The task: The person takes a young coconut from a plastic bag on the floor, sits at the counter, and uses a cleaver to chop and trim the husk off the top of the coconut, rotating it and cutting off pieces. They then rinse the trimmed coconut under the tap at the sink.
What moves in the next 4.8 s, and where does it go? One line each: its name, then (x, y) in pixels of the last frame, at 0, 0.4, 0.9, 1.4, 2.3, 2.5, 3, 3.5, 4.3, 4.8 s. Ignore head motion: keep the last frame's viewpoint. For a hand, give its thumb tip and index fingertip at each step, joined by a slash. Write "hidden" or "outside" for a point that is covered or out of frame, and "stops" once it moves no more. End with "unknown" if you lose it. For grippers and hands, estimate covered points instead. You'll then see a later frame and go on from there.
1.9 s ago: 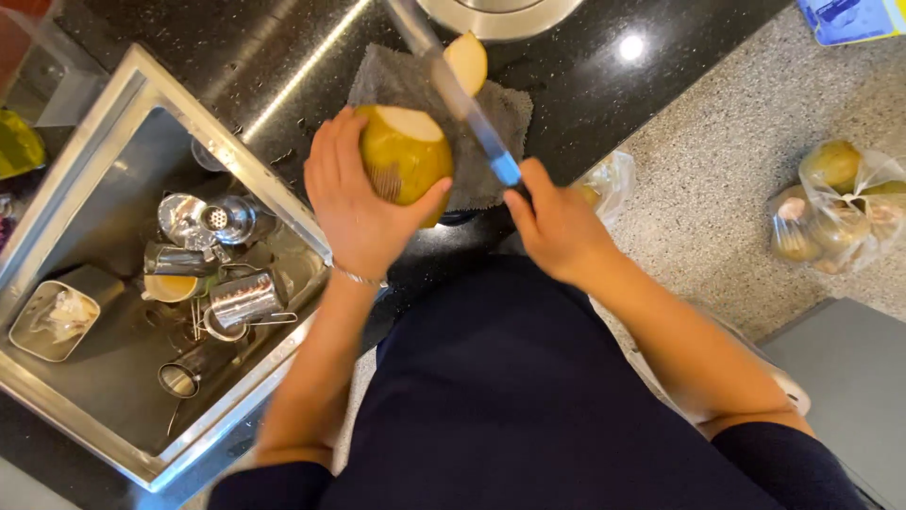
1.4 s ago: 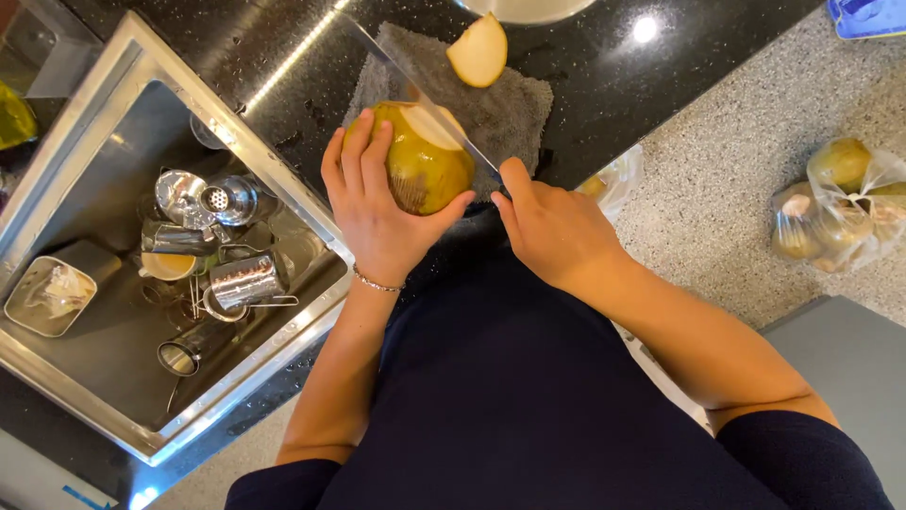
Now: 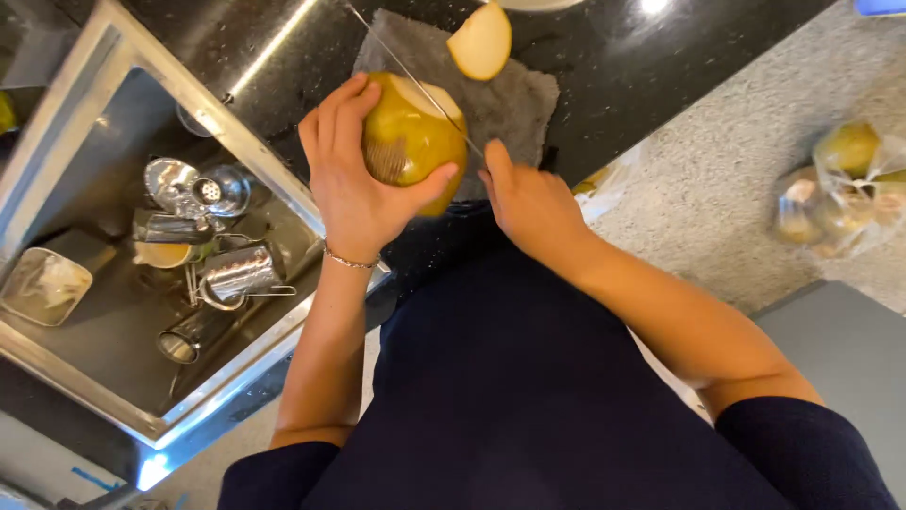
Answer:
young green coconut: (411, 142) (406, 133) (414, 123) (396, 128) (413, 131) (414, 129) (396, 135) (408, 144) (399, 139) (402, 146)
large black-handled knife: (439, 111) (439, 106) (462, 118) (432, 106) (450, 112) (455, 111) (472, 133) (462, 108) (506, 87) (488, 86)
left hand: (449, 168)/(376, 96) (434, 157)/(367, 82) (463, 167)/(384, 78) (441, 178)/(372, 78) (440, 191)/(376, 76) (440, 190)/(372, 81) (427, 178)/(348, 78) (436, 193)/(369, 88) (428, 197)/(355, 101) (424, 191)/(356, 95)
right hand: (483, 190)/(498, 173) (489, 187)/(502, 164) (489, 188)/(510, 166) (479, 180)/(496, 161) (487, 174)/(506, 150) (494, 174)/(513, 147) (522, 189)/(545, 163) (506, 167)/(520, 154) (496, 152)/(482, 132) (496, 169)/(489, 141)

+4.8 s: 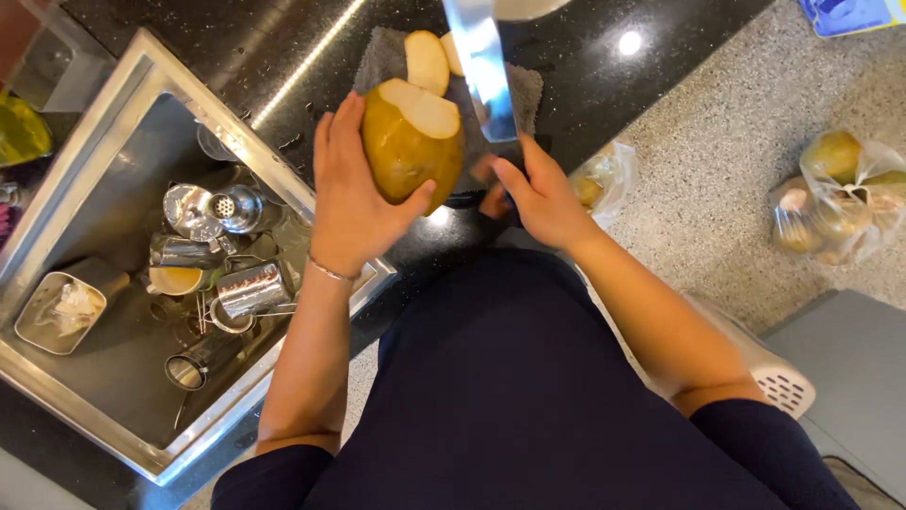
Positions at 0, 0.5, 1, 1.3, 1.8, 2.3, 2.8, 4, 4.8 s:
large black-handled knife: (488, 88) (445, 115) (461, 141) (456, 131) (465, 160) (467, 163) (463, 136) (440, 101) (452, 117)
left hand: (432, 188)/(366, 98) (445, 167)/(388, 101) (447, 168)/(394, 106) (449, 166)/(401, 102) (430, 159)/(389, 93) (424, 151)/(386, 84) (409, 140)/(377, 77) (444, 189)/(393, 101) (427, 191)/(361, 109)
right hand: (500, 165)/(491, 141) (495, 205)/(516, 194) (503, 218)/(526, 204) (497, 219)/(521, 204) (500, 234)/(523, 208) (502, 225)/(523, 202) (498, 203)/(530, 193) (483, 174)/(506, 155) (513, 182)/(532, 164)

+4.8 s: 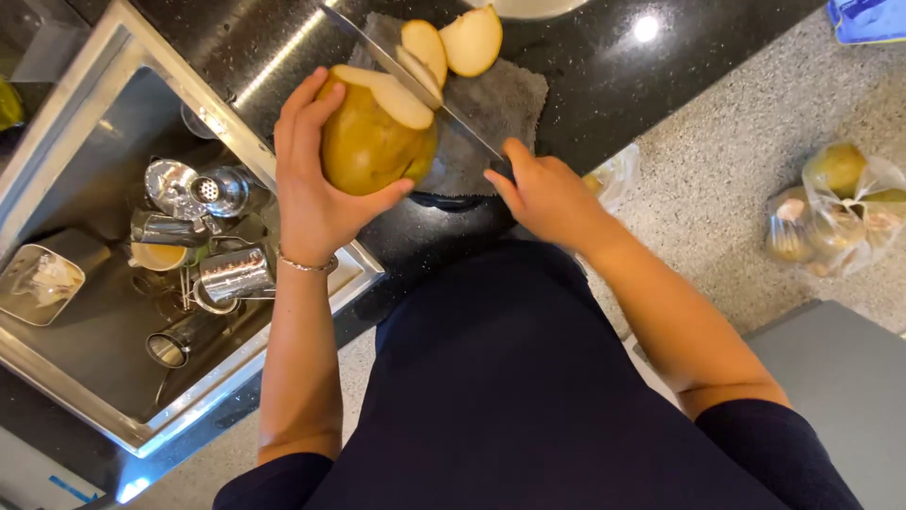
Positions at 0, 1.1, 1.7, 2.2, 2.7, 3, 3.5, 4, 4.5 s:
young green coconut: (377, 130) (377, 139) (370, 148) (377, 151) (393, 163) (388, 155) (388, 156) stops
large black-handled knife: (436, 103) (440, 111) (427, 133) (441, 117) (488, 97) (490, 81) (487, 96) (416, 109) (400, 120)
left hand: (407, 180)/(341, 90) (409, 189)/(354, 108) (411, 199)/(362, 122) (419, 199)/(362, 129) (433, 222)/(331, 136) (430, 199)/(344, 136) (411, 193)/(316, 110) (427, 195)/(358, 126) (434, 189)/(357, 129)
right hand: (495, 175)/(514, 158) (469, 171)/(487, 156) (471, 192)/(493, 173) (475, 170)/(495, 156) (496, 163)/(493, 171) (487, 141)/(481, 146) (503, 164)/(503, 160) (476, 203)/(485, 175) (463, 205)/(477, 193)

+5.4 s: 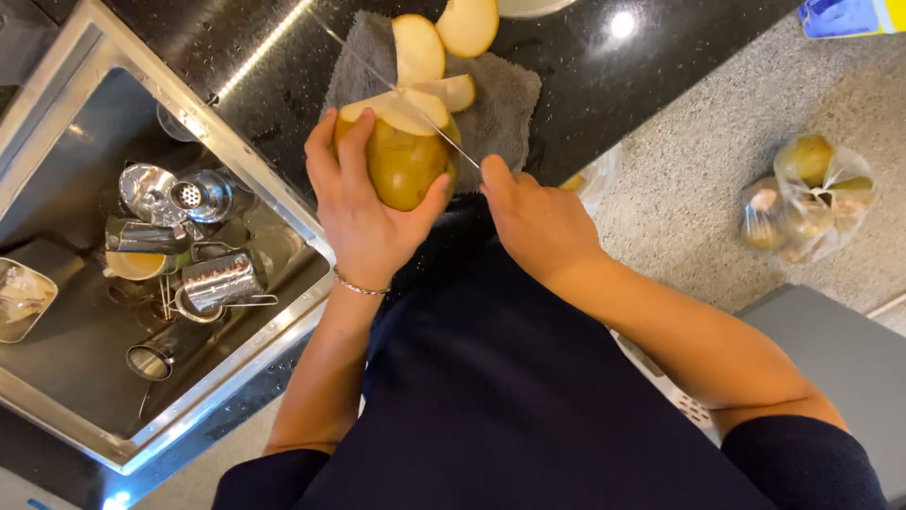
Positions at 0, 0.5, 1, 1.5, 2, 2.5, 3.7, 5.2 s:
young green coconut: (398, 149) (392, 139) (407, 140) (405, 142) (406, 131) (408, 135) (413, 139) (429, 180)
large black-handled knife: (422, 116) (421, 110) (425, 108) (430, 117) (446, 119) (446, 119) (471, 152) (550, 128)
left hand: (446, 177)/(370, 113) (443, 170)/(364, 102) (428, 151)/(358, 84) (454, 169)/(380, 107) (444, 163)/(371, 99) (449, 168)/(385, 103) (450, 178)/(393, 109) (465, 226)/(409, 146)
right hand: (486, 194)/(503, 186) (501, 193)/(515, 186) (498, 168)/(512, 165) (496, 187)/(511, 178) (508, 175)/(526, 167) (503, 175)/(521, 162) (520, 196)/(538, 178) (562, 195)/(574, 164)

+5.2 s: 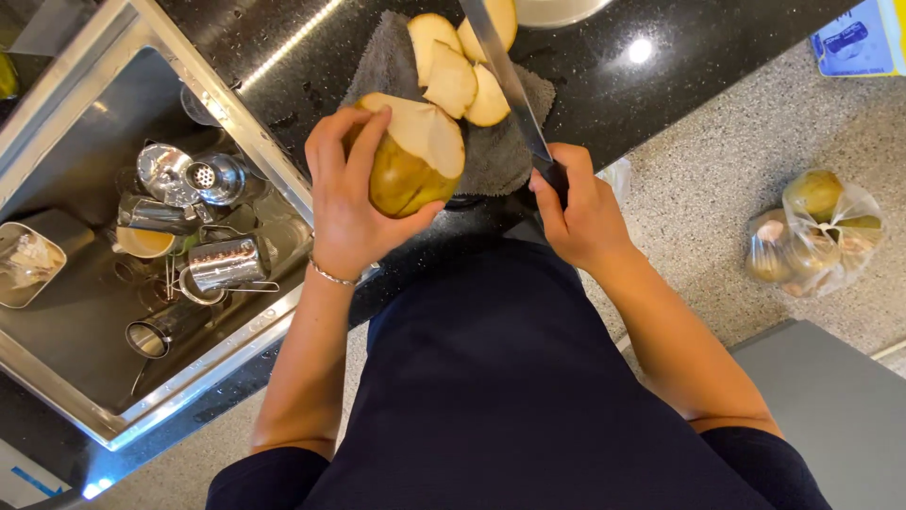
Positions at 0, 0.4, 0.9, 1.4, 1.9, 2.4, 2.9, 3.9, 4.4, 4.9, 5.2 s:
young green coconut: (403, 154) (391, 164) (392, 178) (370, 170) (370, 149) (376, 151) (400, 184) (399, 182) stops
large black-handled knife: (518, 102) (519, 93) (460, 27) (427, 119) (432, 134) stops
rounded coconut husk slice: (488, 28) (488, 28) (488, 28) (488, 28) (488, 28) (488, 28) (488, 28) (496, 13) (482, 53) (544, 5) hidden
oval coconut husk slice: (432, 40) (432, 40) (432, 40) (432, 40) (432, 40) (432, 40) (432, 40) (491, 24) (475, 62) hidden hidden
small coconut husk wedge: (488, 99) (488, 99) (488, 99) (488, 99) (522, 91) (467, 114) (449, 95) (487, 95) stops
angular coconut husk slice: (450, 81) (450, 81) (450, 81) (450, 81) (450, 81) (450, 81) (469, 64) (485, 41) (485, 78) hidden hidden
left hand: (438, 204)/(385, 117) (421, 221)/(348, 134) (412, 229)/(348, 145) (373, 207)/(320, 140) (372, 188)/(326, 125) (367, 151)/(316, 110) (429, 229)/(339, 136) (425, 215)/(349, 129) (426, 207)/(349, 124) stops
right hand: (534, 182)/(548, 153) (533, 171)/(539, 165) (469, 94)/(492, 67) (487, 167)/(505, 148) (529, 108)/(547, 91) (481, 116)/(495, 94) (468, 92)/(489, 6) (493, 58)/(504, 30) (486, 86)/(476, 64) (546, 8)/outside (514, 91)/(525, 65)

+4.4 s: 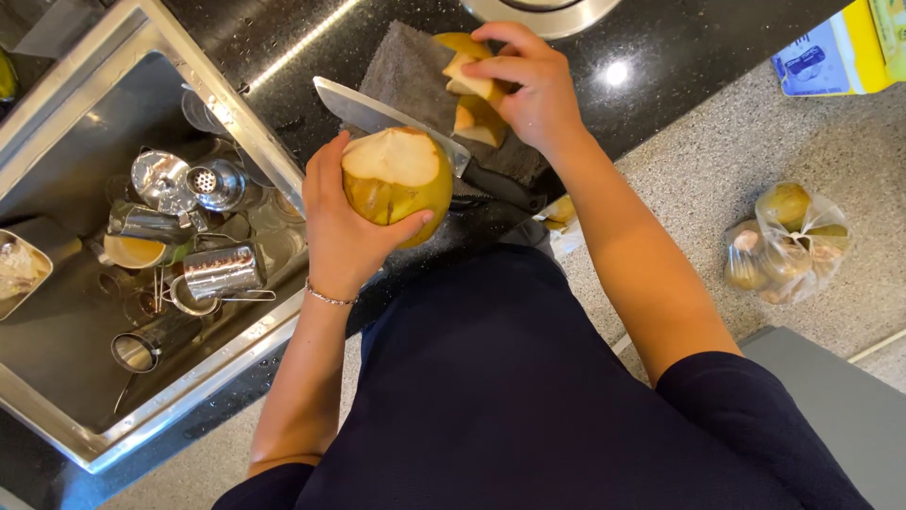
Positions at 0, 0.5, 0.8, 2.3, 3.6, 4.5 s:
young green coconut: (395, 186) (389, 189) (390, 187) (384, 182) (383, 126) (390, 103)
large black-handled knife: (428, 137) (428, 137) (428, 137) (428, 137) (469, 79) (422, 60)
rounded coconut husk slice: (470, 57) (535, 3) hidden hidden hidden hidden
left hand: (424, 215)/(341, 135) (418, 214)/(341, 137) (417, 215)/(336, 134) (409, 209)/(338, 138) (417, 177)/(342, 79) (441, 130)/(372, 69)
right hand: (479, 88)/(467, 66) (537, 5)/outside (508, 92)/(518, 64) unknown

